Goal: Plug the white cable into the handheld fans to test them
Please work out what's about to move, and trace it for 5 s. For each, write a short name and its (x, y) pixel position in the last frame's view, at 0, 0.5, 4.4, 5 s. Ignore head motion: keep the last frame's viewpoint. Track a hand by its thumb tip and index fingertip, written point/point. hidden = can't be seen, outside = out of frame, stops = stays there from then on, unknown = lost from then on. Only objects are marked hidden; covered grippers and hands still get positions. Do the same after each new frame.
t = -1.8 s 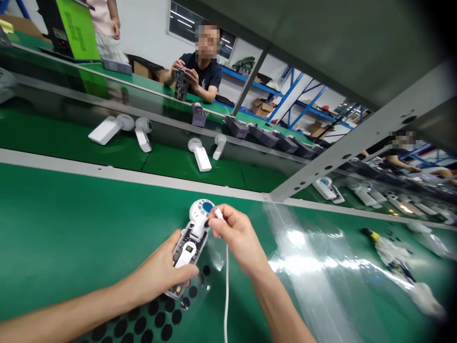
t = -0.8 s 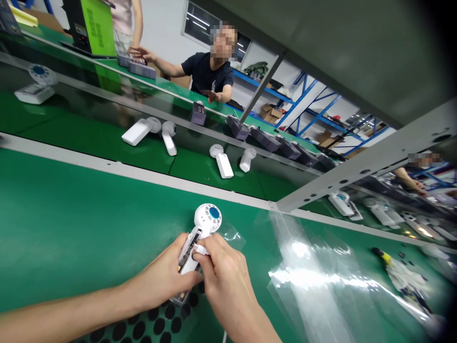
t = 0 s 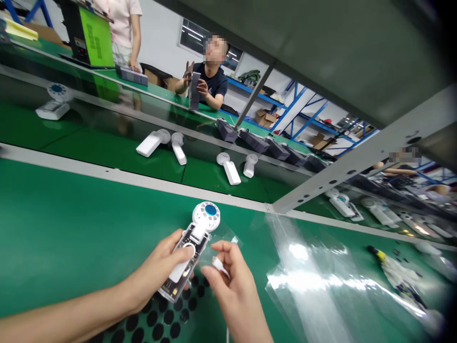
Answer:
white charging cable: (219, 266) (216, 258) (225, 276) (215, 279)
white handheld fan: (189, 251) (202, 253) (152, 217) (152, 217)
white handheld fan: (152, 142) (152, 142) hidden (110, 230)
left hand: (197, 246)/(196, 245) (205, 238)/(204, 246) unknown
right hand: (208, 266)/(204, 254) (215, 252)/(218, 266) (221, 276)/(225, 286) (213, 281)/(213, 289)

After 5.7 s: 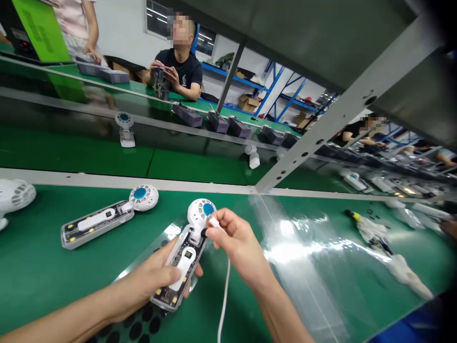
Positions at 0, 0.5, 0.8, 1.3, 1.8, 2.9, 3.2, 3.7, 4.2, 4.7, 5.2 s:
white charging cable: (215, 223) (193, 250) (192, 250) (191, 251) (188, 261) (196, 258) (197, 253) (213, 265) (225, 275) (179, 269) (190, 271)
white handheld fan: (186, 255) (184, 254) (183, 255) (182, 251) (178, 253) (180, 252) (181, 248) (155, 137) (173, 155) stops
white handheld fan: (126, 130) (126, 130) (126, 130) (126, 130) (126, 130) (126, 130) (126, 130) (126, 130) (201, 145) (134, 232) (134, 257)
left hand: (190, 271)/(199, 251) (192, 266)/(195, 247) (192, 268)/(196, 246) (189, 261)/(195, 241) (185, 248)/(192, 239) (191, 263)/(189, 240) (194, 258)/(192, 236) (161, 140)/(158, 141) (206, 150)/(201, 149) (161, 229)/(162, 243) (155, 265)/(152, 258)
right hand: (206, 230)/(209, 229) (195, 252)/(189, 262) (193, 252)/(190, 265) (193, 252)/(184, 262) (194, 262)/(171, 247) (193, 254)/(203, 266) (190, 248)/(201, 258) unknown

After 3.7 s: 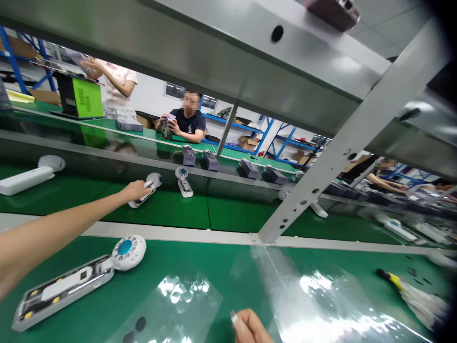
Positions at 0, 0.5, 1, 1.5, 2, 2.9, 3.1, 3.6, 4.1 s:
white charging cable: outside outside outside outside (155, 309) outside outside outside outside
white handheld fan: (146, 190) (161, 206) stops
white handheld fan: (184, 182) (193, 187) (115, 304) outside outside outside outside outside outside
left hand: (156, 186)/(154, 186) (202, 192)/(197, 191) (126, 311)/(124, 333) outside outside outside outside outside (117, 337)/outside

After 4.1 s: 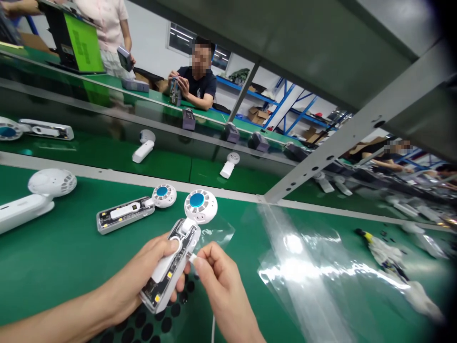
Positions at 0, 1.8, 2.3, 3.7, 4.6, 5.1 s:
white charging cable: (194, 259) (194, 257) (187, 256) (197, 259) (209, 218) (187, 257)
white handheld fan: (177, 252) (190, 153) stops
white handheld fan: (144, 147) (176, 148) (149, 225) (155, 244) (178, 265) (178, 263)
left hand: (180, 237)/(183, 257) (186, 147)/(185, 152) (165, 221)/(165, 221) (170, 245)/(169, 232) (182, 277)/(187, 243) (176, 277)/(186, 239)
right hand: (197, 254)/(199, 271) (196, 259)/(187, 260) (192, 258)/(189, 263) (195, 261)/(187, 254) (203, 224)/(204, 223) (189, 259)/(182, 266)

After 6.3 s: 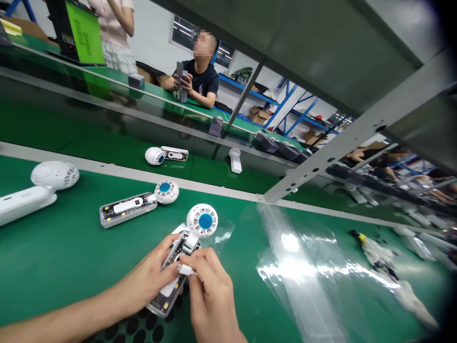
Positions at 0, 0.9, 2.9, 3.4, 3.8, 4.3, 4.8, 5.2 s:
white charging cable: (186, 270) (205, 259) hidden hidden (242, 242) (240, 217) (214, 245) (214, 247)
white handheld fan: (181, 260) (193, 250) hidden hidden hidden (181, 147) stops
white handheld fan: (166, 155) (166, 155) hidden hidden hidden (209, 264) (206, 250) (206, 250)
left hand: (192, 256)/(190, 237) (204, 253)/(196, 227) unknown
right hand: (194, 269)/(175, 263) (204, 257)/(212, 271) unknown

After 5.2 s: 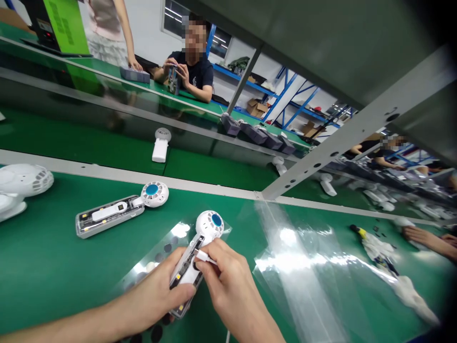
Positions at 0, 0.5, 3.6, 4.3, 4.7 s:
white charging cable: (204, 256) (199, 266) (194, 289) (193, 295) (178, 249)
white handheld fan: (193, 263) (190, 259) (113, 134) stops
white handheld fan: hidden outside hidden (154, 261) (155, 259)
left hand: (191, 283)/(197, 266) (195, 260)/(193, 262) unknown
right hand: (204, 258)/(204, 273) (206, 269)/(188, 261) (193, 289)/(183, 286) (192, 289)/(190, 301) (178, 250)/(170, 262)

